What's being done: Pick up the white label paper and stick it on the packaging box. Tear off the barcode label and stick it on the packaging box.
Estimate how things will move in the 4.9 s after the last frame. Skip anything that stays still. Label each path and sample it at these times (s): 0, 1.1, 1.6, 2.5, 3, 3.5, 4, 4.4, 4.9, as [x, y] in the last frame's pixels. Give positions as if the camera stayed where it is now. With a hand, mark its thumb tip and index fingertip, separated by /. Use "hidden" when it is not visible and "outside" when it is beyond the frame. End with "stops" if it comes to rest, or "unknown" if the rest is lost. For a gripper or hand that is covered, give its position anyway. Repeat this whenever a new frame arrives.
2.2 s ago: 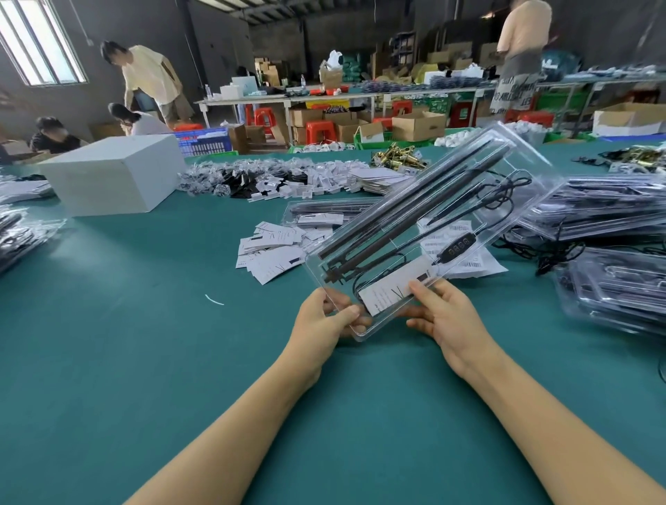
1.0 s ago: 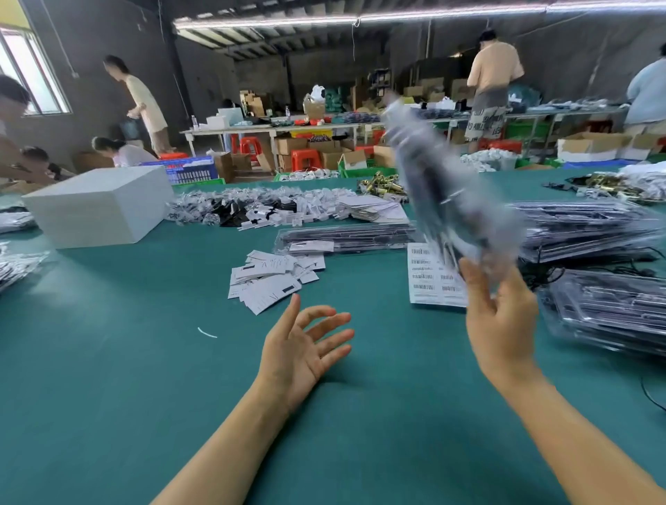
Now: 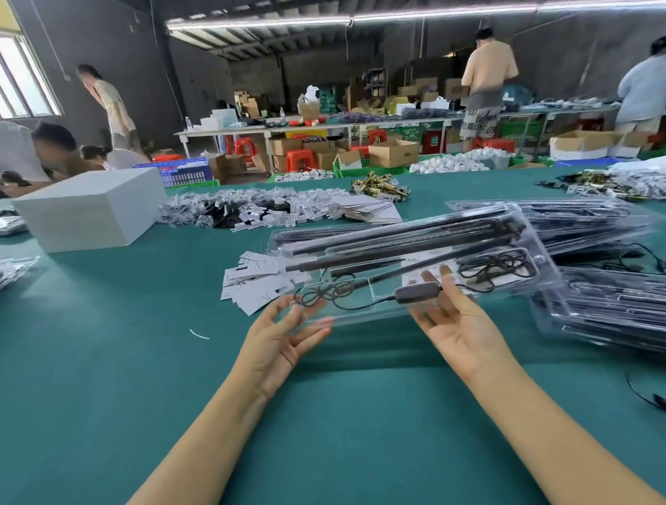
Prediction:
clear plastic blister package: [421, 262] [363, 321] [360, 329] [370, 336] stops
barcode label sheet: [432, 273] [432, 273] [432, 273] [395, 257] [395, 296] [374, 327] [372, 335] [372, 345] [387, 355]
left hand: [303, 308]/[301, 306] [243, 319]/[242, 333] [340, 354]/[340, 317] [341, 356]/[337, 315] [347, 326]/[342, 309] [331, 321]/[337, 321] [329, 321]/[307, 294] [346, 336]/[350, 292] [378, 342]/[381, 332]
right hand: [442, 279]/[433, 269] [486, 312]/[500, 332] [497, 306]/[507, 316] [421, 268]/[421, 275] [417, 316]/[414, 301] [400, 327]/[391, 313] [416, 321]/[406, 303] [443, 265]/[396, 289] [417, 300]/[432, 264]

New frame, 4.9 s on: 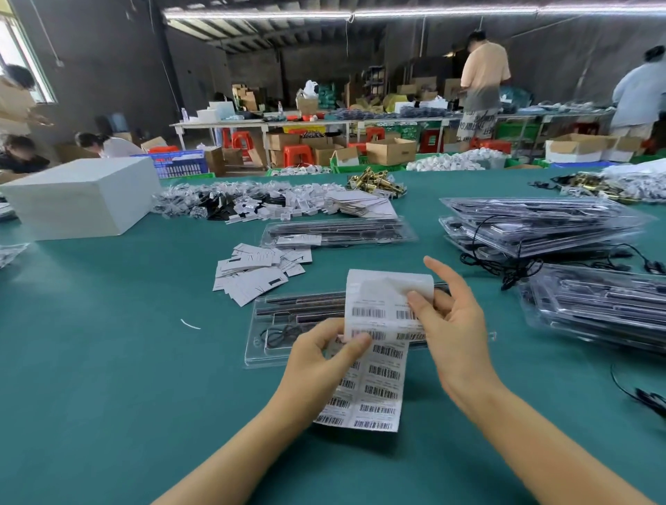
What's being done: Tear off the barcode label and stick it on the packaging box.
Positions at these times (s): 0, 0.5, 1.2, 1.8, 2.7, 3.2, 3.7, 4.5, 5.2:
barcode label sheet: [377, 344] [370, 334] [372, 328] [363, 345] [497, 335] [516, 338] [541, 341] stops
small barcode sticker: hidden hidden [394, 336] [451, 259] [443, 237] [480, 228] [464, 257] [362, 336] [294, 327]
left hand: [369, 332]/[373, 323] [357, 326]/[363, 318] [354, 332]/[361, 322] [297, 324]/[313, 321] [432, 310]/[417, 279] unknown
right hand: [409, 292]/[424, 256] [366, 324]/[363, 314] [385, 303]/[383, 307] [452, 276]/[453, 270] [441, 282]/[439, 255] [470, 269]/[472, 244] [465, 264]/[478, 260] [365, 334]/[371, 328] [301, 313]/[306, 317]

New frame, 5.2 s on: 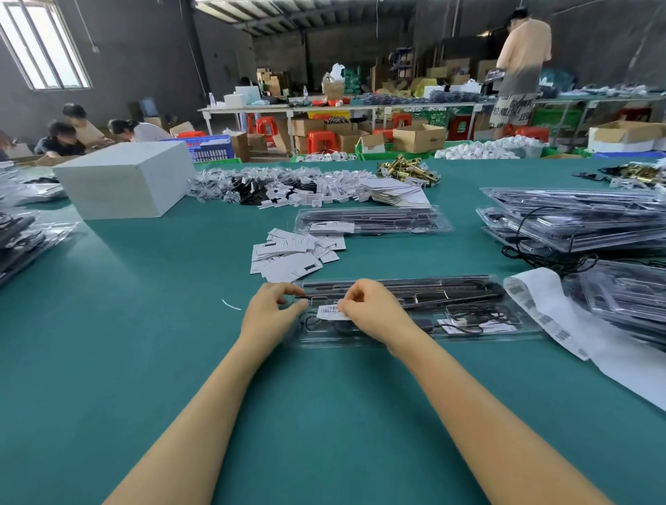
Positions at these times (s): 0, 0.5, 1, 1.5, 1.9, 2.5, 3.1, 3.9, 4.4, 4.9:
clear plastic blister package: [406, 308] [406, 308] [406, 308] [406, 308] [406, 308] [409, 303] [493, 122] [370, 235] [373, 211] [375, 211]
small barcode sticker: [332, 312] [328, 319] [328, 322] [336, 321] [334, 314] [332, 309] [452, 250] hidden hidden hidden
left hand: [307, 301]/[308, 295] [322, 305]/[313, 303] [324, 316]/[309, 310] [331, 310]/[305, 313] [290, 294]/[287, 284] [290, 294]/[285, 277] [298, 271]/[311, 269] [277, 257]/[285, 259] [281, 203]/[297, 222] [328, 227]/[326, 229]
right hand: [340, 299]/[344, 304] [336, 302]/[340, 306] [336, 303]/[361, 296] [349, 303]/[362, 303] [369, 288]/[383, 288] [311, 337]/[346, 281] [480, 174]/[463, 174] [482, 248]/[442, 263] [475, 266]/[450, 264] [471, 268]/[448, 267]

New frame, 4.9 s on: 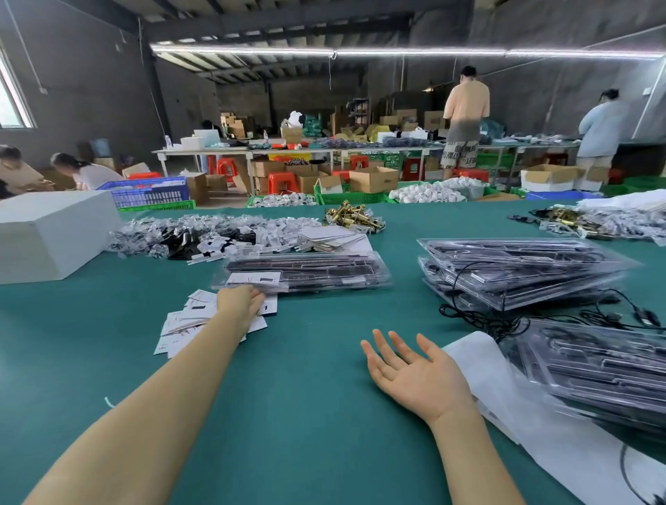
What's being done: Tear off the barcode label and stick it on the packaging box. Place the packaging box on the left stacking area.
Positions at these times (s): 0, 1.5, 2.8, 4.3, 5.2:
clear plastic blister package: [526, 255] [526, 255] [520, 263] [259, 312] [324, 292]
black coiled cable: hidden hidden [466, 317] [352, 391] [353, 400]
left hand: [255, 289]/[255, 290] [308, 383]/[303, 368] [300, 373]/[300, 368] [209, 398]/[239, 353] [237, 360]/[261, 340]
right hand: [408, 334]/[383, 334] [544, 389]/[554, 339] [464, 270]/[458, 274] [388, 323]/[362, 341] [306, 435]/[320, 367]

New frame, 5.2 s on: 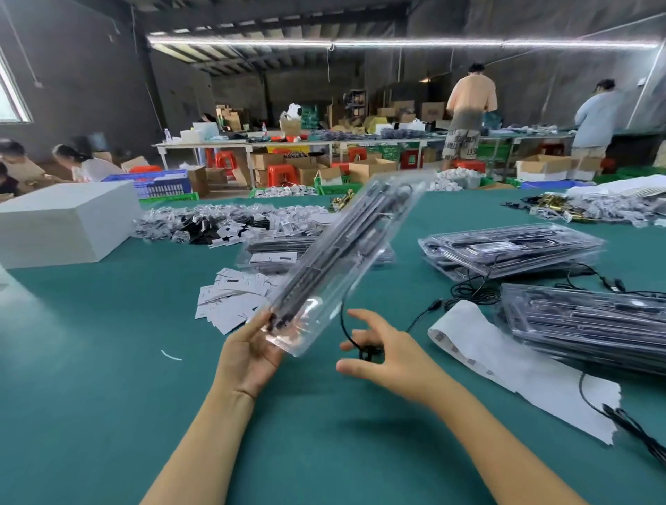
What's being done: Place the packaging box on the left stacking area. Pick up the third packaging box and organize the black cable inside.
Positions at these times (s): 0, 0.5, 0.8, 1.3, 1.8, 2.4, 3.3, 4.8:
clear plastic blister package: [343, 260] [331, 312] [332, 323] [342, 323] stops
black coiled cable: [367, 350] [370, 345] [363, 338] [386, 342] [339, 313] [334, 310] [353, 331] [328, 338]
left hand: [275, 315]/[292, 301] [236, 303]/[253, 309] [214, 310]/[223, 324] [361, 333]/[369, 307] [291, 321]/[312, 293] [321, 323]/[323, 312] [342, 329]/[346, 332] [322, 309]/[336, 309]
right hand: [336, 363]/[343, 319] [328, 350]/[346, 325] [326, 355]/[351, 330] [368, 323]/[373, 319] [363, 328]/[363, 325] [365, 318]/[365, 326] [376, 315]/[375, 320] [324, 346]/[328, 308]

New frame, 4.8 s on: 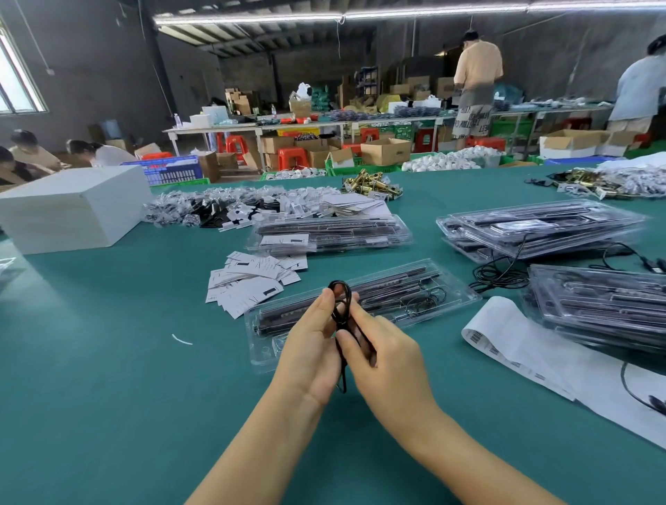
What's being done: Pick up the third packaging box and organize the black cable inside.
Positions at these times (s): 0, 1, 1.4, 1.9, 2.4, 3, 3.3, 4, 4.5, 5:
black coiled cable: [341, 323] [320, 320] [325, 322] [338, 326] [347, 335] [366, 323] [363, 327] [366, 313] [356, 317] [350, 317]
left hand: [335, 292]/[350, 292] [317, 294]/[318, 290] [332, 295]/[328, 282] [343, 311]/[350, 315] [356, 329]/[356, 330] [353, 316]/[367, 316] [352, 306]/[346, 318] [340, 304]/[349, 297] [352, 311]/[360, 307] [352, 307]/[363, 306]
right hand: [338, 331]/[342, 291] [337, 336]/[341, 342] [349, 342]/[340, 334] [360, 333]/[361, 320] [358, 337]/[360, 325] [371, 325]/[364, 295] [370, 326]/[362, 320] [373, 325]/[368, 317] [363, 328]/[355, 319] [350, 331]/[346, 319]

